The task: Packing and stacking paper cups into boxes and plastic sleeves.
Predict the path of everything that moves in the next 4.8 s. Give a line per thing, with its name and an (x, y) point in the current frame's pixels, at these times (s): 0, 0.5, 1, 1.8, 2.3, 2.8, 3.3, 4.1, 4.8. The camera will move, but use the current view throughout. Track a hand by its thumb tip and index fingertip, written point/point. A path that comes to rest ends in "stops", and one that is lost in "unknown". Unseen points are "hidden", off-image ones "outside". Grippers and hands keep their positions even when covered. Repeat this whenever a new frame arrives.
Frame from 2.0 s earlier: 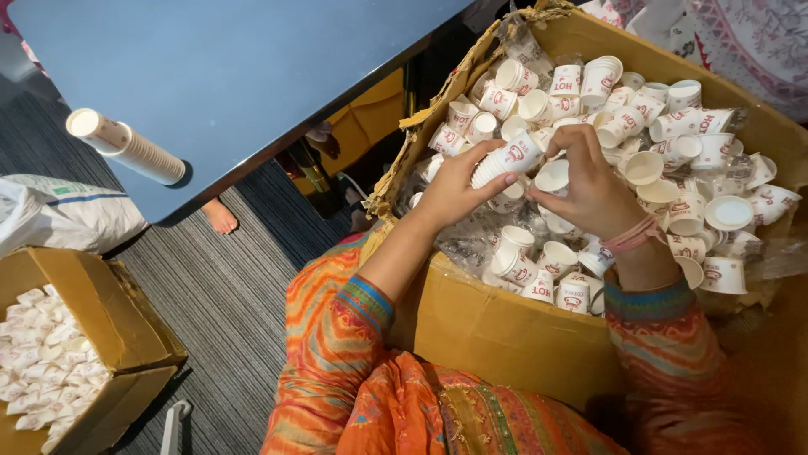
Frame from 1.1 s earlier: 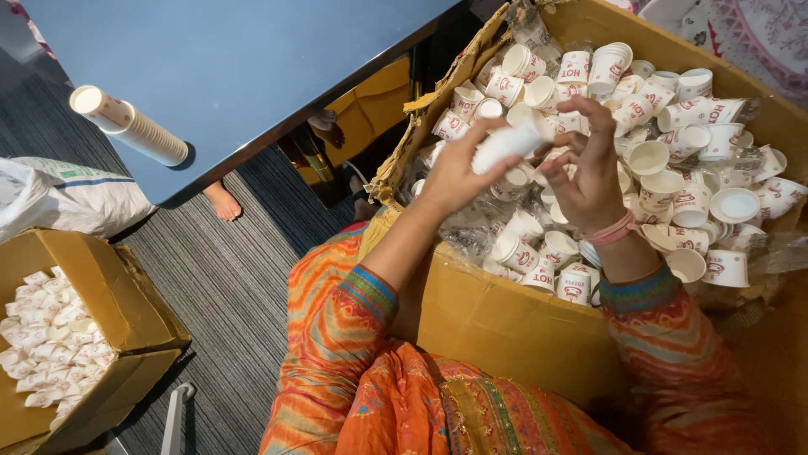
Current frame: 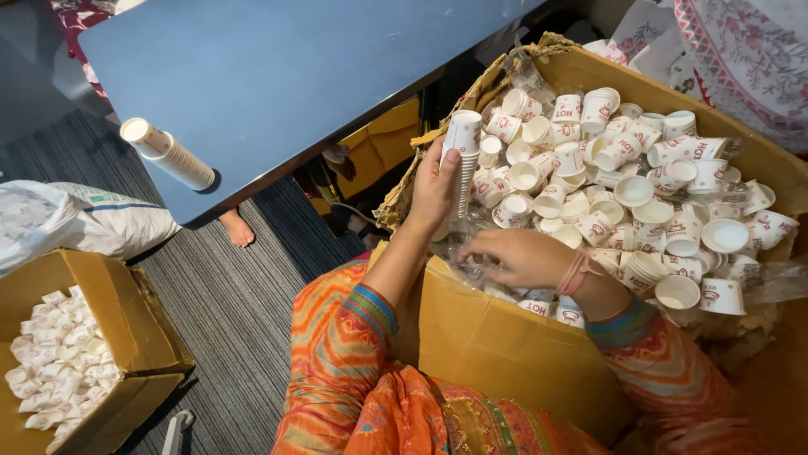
tall stack of white paper cups: (461, 162) (489, 193) (494, 203) (497, 200) (511, 190) (509, 201) (514, 202) (489, 185) (485, 181)
clear plastic sleeve: (470, 253) (563, 170) (567, 188) (588, 180) (561, 227) (533, 258) (535, 236) (517, 216) (593, 202)
left hand: (454, 151)/(465, 138) (485, 181)/(503, 158) (504, 193)/(513, 177) (505, 196)/(511, 177) (517, 205)/(516, 171) (503, 202)/(524, 173) (512, 199)/(531, 179) (480, 173)/(502, 170) (482, 171)/(497, 157)
right hand: (486, 279)/(458, 255) (554, 172)/(564, 169) (658, 147)/(637, 154) (660, 148)/(652, 143) (581, 181)/(571, 186) (548, 177)/(537, 171) (536, 185)/(516, 173) (565, 171)/(559, 154) (577, 161)/(564, 152)

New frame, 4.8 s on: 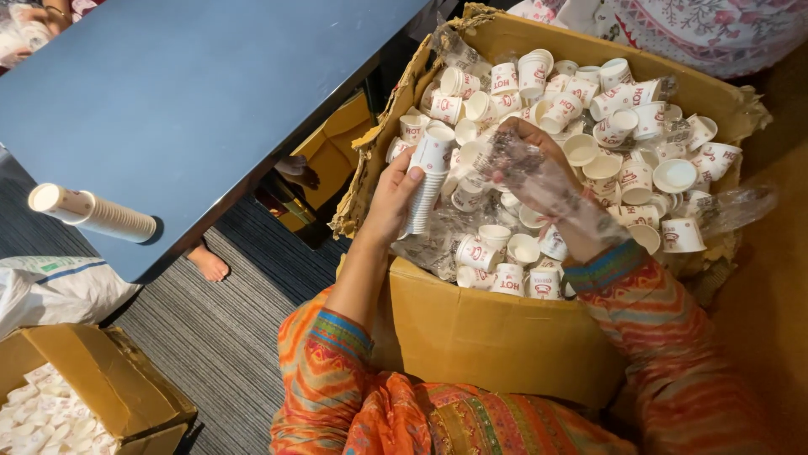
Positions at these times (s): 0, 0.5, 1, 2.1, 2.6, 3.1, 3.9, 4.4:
tall stack of white paper cups: (427, 177) (454, 185) (456, 194) (443, 184) (441, 178) (430, 177) (442, 163) (434, 166)
clear plastic sleeve: (537, 177) (533, 173) (526, 135) (497, 101) (465, 93) (446, 110) (443, 137) (438, 151)
left hand: (420, 168)/(435, 149) (454, 199)/(456, 167) (437, 179)/(457, 170) (422, 161)/(437, 145) (418, 159)/(438, 149) (413, 162)/(432, 166) (423, 160)/(431, 138) (404, 158)/(410, 159)
right hand: (513, 139)/(499, 132) (501, 177)/(488, 150) (490, 164)/(484, 164) (472, 169)/(463, 164) (459, 186)/(464, 149) (436, 196)/(443, 184) (453, 185)/(459, 182) (446, 192)/(450, 190)

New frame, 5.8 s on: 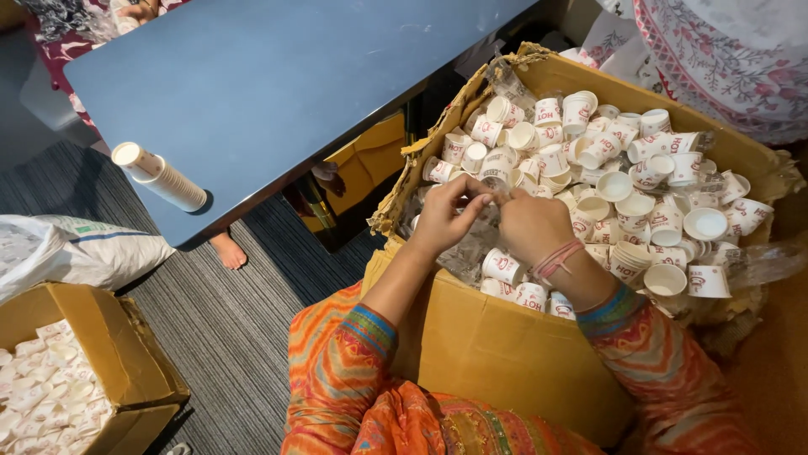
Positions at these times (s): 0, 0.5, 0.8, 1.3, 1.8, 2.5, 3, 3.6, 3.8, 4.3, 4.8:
tall stack of white paper cups: (495, 174) (497, 182) (493, 200) (475, 233) (531, 164) (240, 134) (232, 130) stops
clear plastic sleeve: (495, 177) (497, 182) (493, 200) (475, 233) (534, 163) (240, 134) (232, 130) stops
short stack of white paper cups: hidden hidden hidden hidden hidden hidden hidden (538, 179) (552, 147) (515, 177) (501, 172)
left hand: (489, 198)/(486, 194) (498, 223)/(470, 151) (496, 224)/(483, 168) (485, 210)/(471, 202) (460, 175)/(464, 158) (277, 148)/(231, 132) (356, 158)/(313, 127) (502, 155)/(502, 144) (519, 160)/(506, 104) (526, 194)/(538, 136) (523, 196)/(518, 125)
right hand: (511, 218)/(508, 206) (541, 182)/(531, 175) (533, 195)/(540, 188) (507, 205)/(502, 165) (489, 201)/(499, 163) (478, 246)/(469, 201) (499, 236)/(487, 213) (531, 198)/(538, 182) (556, 150)/(564, 147) (521, 181)/(515, 175) (548, 161)/(543, 144)

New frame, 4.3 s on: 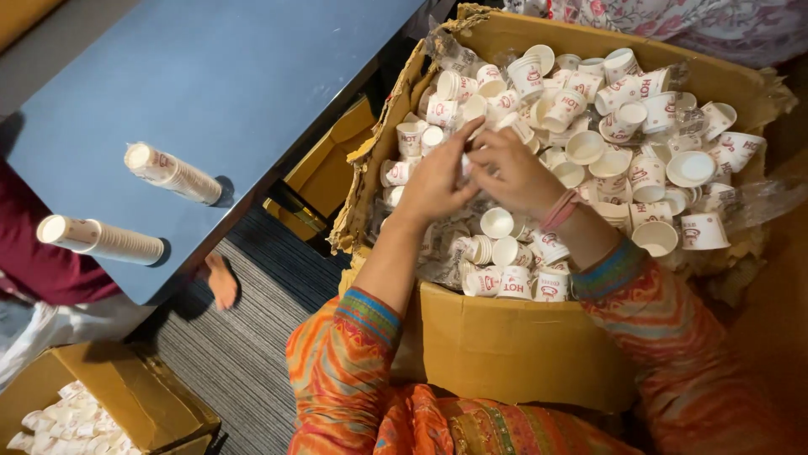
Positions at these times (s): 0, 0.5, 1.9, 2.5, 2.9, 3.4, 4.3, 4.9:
short stack of white paper cups: (467, 164) (452, 162) (442, 163) (446, 159) (436, 163) (424, 155) (453, 175) (436, 166)
white paper cup marked HOT: hidden hidden hidden (460, 148) (501, 97) hidden hidden hidden
left hand: (482, 179)/(478, 118) (480, 182)/(457, 109) (465, 178)/(457, 143) (463, 175)/(453, 133) (462, 170)/(444, 123) (448, 157)/(434, 139) (473, 190)/(466, 168) (459, 175)/(443, 159)
right hand: (475, 166)/(469, 160) (496, 141)/(486, 124) (462, 178)/(453, 176) (476, 161)/(468, 148) (507, 118)/(502, 112) (490, 161)/(481, 143) (493, 172)/(469, 144) (496, 158)/(505, 143)

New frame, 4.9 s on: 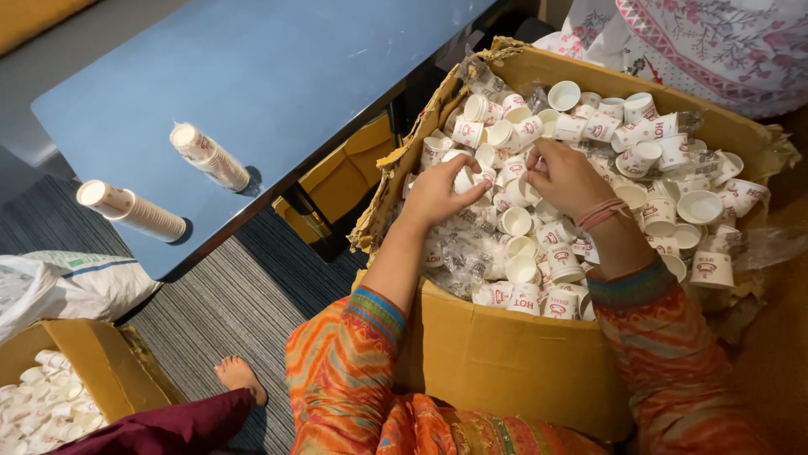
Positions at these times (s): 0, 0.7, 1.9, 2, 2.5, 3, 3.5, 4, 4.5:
short stack of white paper cups: (467, 177) (484, 171) (480, 174) (478, 173) (477, 176) (476, 171) (475, 177) (470, 178) (463, 175)
left hand: (488, 188)/(474, 172) (493, 197)/(481, 151) (491, 194)/(486, 155) (490, 195)/(485, 156) (489, 197)/(486, 154) (488, 193)/(486, 146) (490, 195)/(486, 149) (489, 194)/(485, 147) (482, 185)/(467, 154)
right hand: (523, 177)/(533, 165) (513, 172)/(519, 136) (509, 182)/(501, 148) (508, 180)/(501, 146) (512, 181)/(499, 148) (516, 175)/(505, 143) (503, 179)/(495, 153) (515, 177)/(495, 154) (513, 221)/(497, 213)

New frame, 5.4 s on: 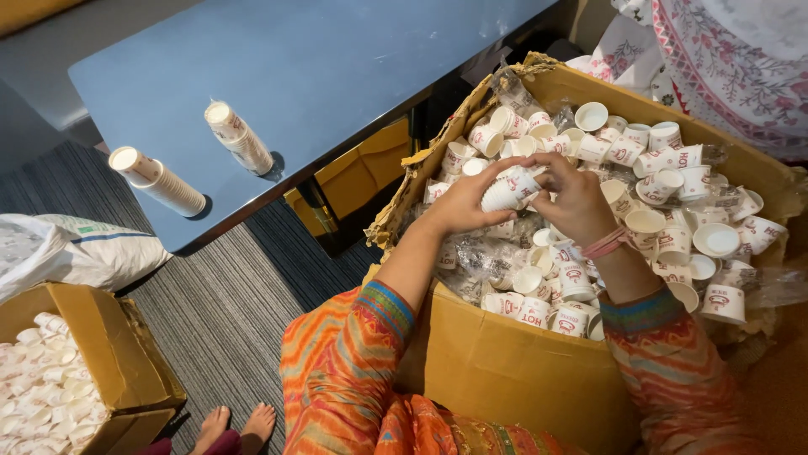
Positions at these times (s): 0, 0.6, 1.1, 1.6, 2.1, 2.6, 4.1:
short stack of white paper cups: (508, 190) (491, 184) (490, 182) (493, 189) (500, 190) (493, 175) (500, 181)
white paper cup marked HOT: hidden hidden hidden (528, 175) (510, 185) hidden hidden
left hand: (513, 220)/(521, 158) (506, 201)/(501, 163) (507, 197)/(500, 162) (511, 212)/(506, 168) (514, 214)/(512, 165) (508, 194)/(498, 148) (510, 206)/(507, 157)
right hand: (536, 194)/(528, 162) (540, 189)/(533, 145) (563, 194)/(563, 162) (534, 197)/(546, 160) (526, 200)/(516, 168) (548, 188)/(538, 157) (523, 184)/(524, 149)

